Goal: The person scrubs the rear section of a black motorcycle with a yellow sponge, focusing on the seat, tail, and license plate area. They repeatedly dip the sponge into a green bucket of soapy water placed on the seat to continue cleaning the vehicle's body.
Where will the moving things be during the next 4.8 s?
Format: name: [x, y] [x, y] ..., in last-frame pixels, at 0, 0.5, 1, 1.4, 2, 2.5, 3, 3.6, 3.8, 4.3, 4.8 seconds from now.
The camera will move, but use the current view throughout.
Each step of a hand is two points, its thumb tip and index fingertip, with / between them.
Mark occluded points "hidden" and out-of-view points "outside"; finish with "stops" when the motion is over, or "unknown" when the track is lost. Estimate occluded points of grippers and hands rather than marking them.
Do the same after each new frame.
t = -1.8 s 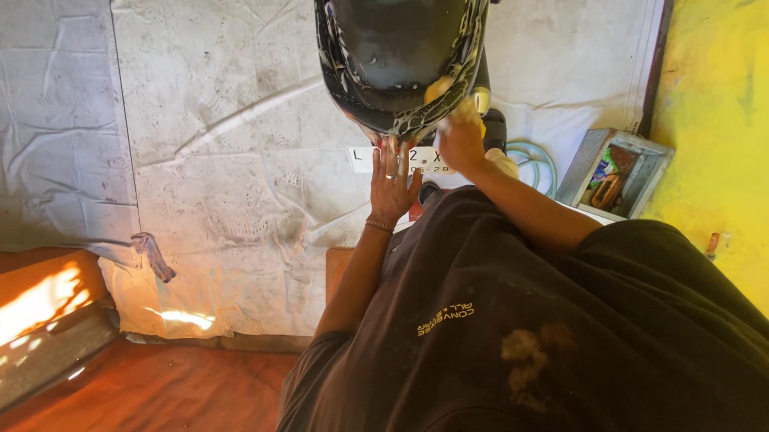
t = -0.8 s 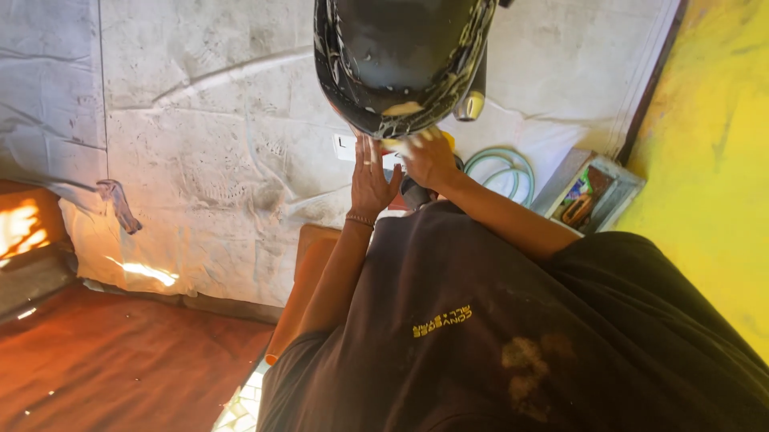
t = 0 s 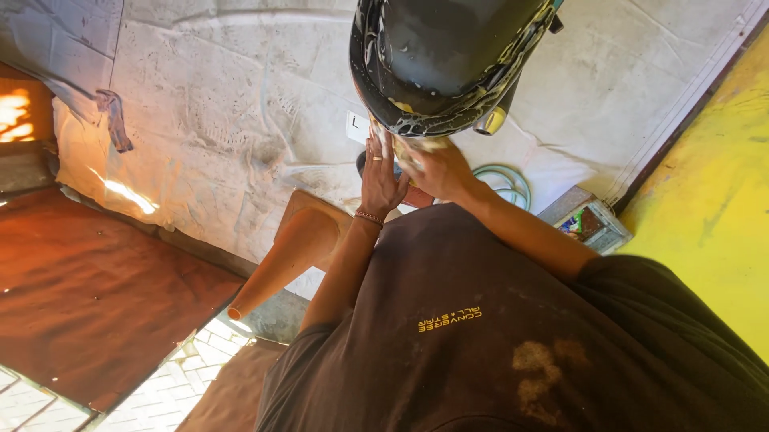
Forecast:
yellow sponge: [417, 139] [387, 140] [392, 91] [385, 64] [369, 58] [376, 60] [377, 50] [374, 30] [375, 58] [372, 42] [369, 110]
left hand: [409, 166]/[388, 129] [377, 124]/[383, 96] [383, 115]/[384, 85] [371, 98]/[373, 84] [363, 83]/[362, 65] [365, 84]/[366, 74] [367, 76]/[365, 64] [363, 53]/[367, 39] [366, 86]/[366, 78] [361, 69]/[364, 46] [353, 46]/[363, 53]
right hand: [403, 161]/[401, 140] [376, 151]/[393, 154] [353, 136]/[358, 127] [372, 76]/[376, 66] [334, 49]/[359, 36] [336, 54]/[361, 43] [339, 56]/[364, 48] [337, 52]/[363, 46] [334, 47]/[358, 42] [330, 48]/[355, 30] [333, 46]/[356, 29]

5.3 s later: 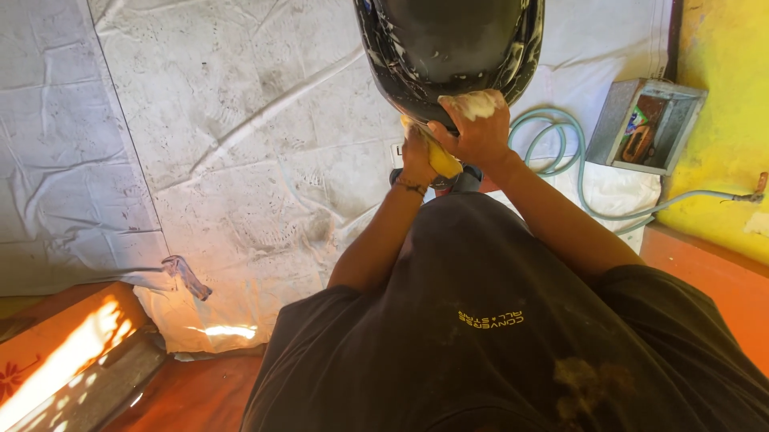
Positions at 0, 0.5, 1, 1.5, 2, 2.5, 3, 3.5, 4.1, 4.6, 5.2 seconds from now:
yellow sponge: [437, 155] [445, 148] [445, 136] [451, 121] [480, 111] [484, 104] [466, 127] [485, 138] [466, 154] [460, 150] [480, 160]
left hand: [398, 114]/[401, 118] [410, 126]/[415, 133] [438, 149]/[401, 136] [446, 162]/[429, 149] [444, 166]/[437, 148] [447, 145]/[439, 131] [449, 164]/[440, 140] [488, 159]/[473, 140] [486, 152]/[476, 132] [469, 143]/[467, 122] [456, 147]/[458, 121]
right hand: [426, 125]/[437, 96] [443, 163]/[466, 132] [482, 117]/[479, 132] [448, 131]/[461, 100] [471, 111]/[490, 71] [471, 117]/[478, 114] [458, 138]/[476, 127] [470, 127]/[474, 121] [482, 121]/[472, 117] [472, 122]/[455, 120] [503, 136]/[488, 124]

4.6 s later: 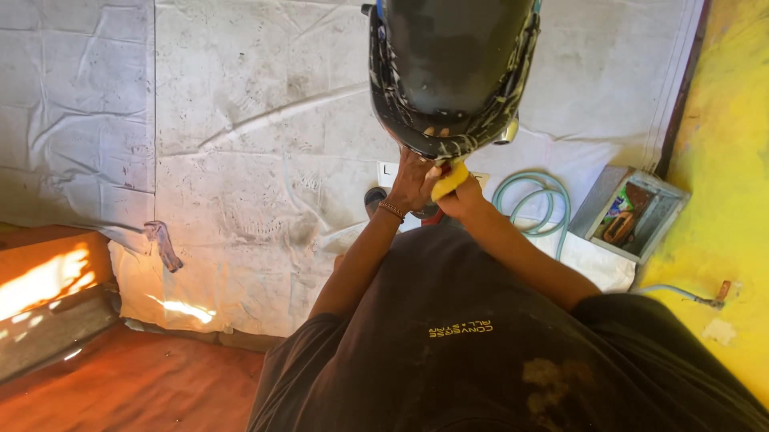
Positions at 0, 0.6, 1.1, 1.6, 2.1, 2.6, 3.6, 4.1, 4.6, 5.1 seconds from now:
yellow sponge: [449, 180] [454, 190] [434, 166] [424, 148] [406, 135] [393, 144] [425, 137] [417, 135] [412, 130] [417, 57]
left hand: [441, 168]/[447, 150] [427, 167]/[436, 146] [408, 145]/[423, 141] [405, 123]/[424, 117] [394, 106]/[412, 105] [398, 129]/[405, 124] [422, 156]/[424, 143] [413, 153]/[415, 138] [411, 121]/[413, 106] [421, 67]/[419, 51]
right hand: [466, 157]/[453, 152] [479, 174]/[470, 160] [454, 160]/[450, 143] [445, 143]/[438, 130] [425, 118]/[418, 110] [401, 146]/[415, 139] [417, 114]/[435, 105] [410, 105]/[428, 107] [414, 103]/[423, 105] [393, 113]/[407, 98]

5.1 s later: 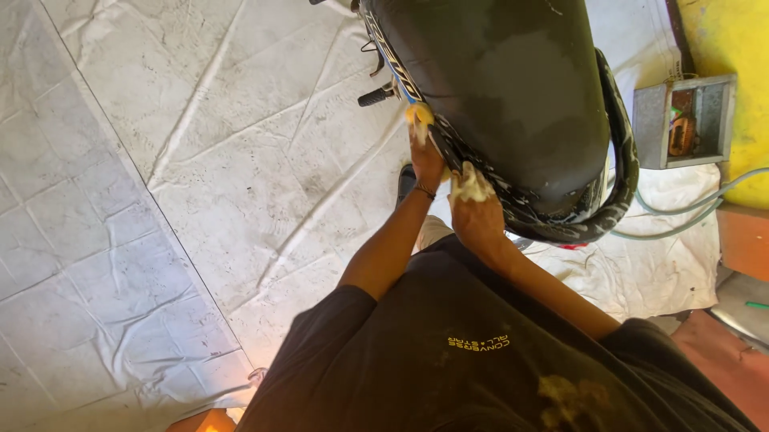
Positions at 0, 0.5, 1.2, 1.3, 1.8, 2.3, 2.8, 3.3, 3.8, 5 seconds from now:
yellow sponge: [419, 119] [417, 103] [423, 116] [406, 90] [394, 89] [389, 95] [388, 102] [395, 113] [398, 116] [402, 142]
left hand: [430, 125]/[418, 112] [432, 121]/[418, 110] [430, 134]/[424, 108] [418, 109]/[408, 87] [407, 103]/[396, 86] [397, 100]/[389, 98] [378, 81]/[376, 80] [388, 86]/[381, 84] [394, 88]/[385, 84] [396, 108]/[402, 114]
right hand: [453, 192]/[455, 171] [445, 180]/[444, 157] [444, 165]/[440, 151] [441, 173]/[436, 158] [416, 165]/[415, 148] [408, 170]/[406, 152] [399, 147]/[397, 137] [405, 159]/[403, 151] [406, 165]/[407, 153] [407, 165]/[411, 154]

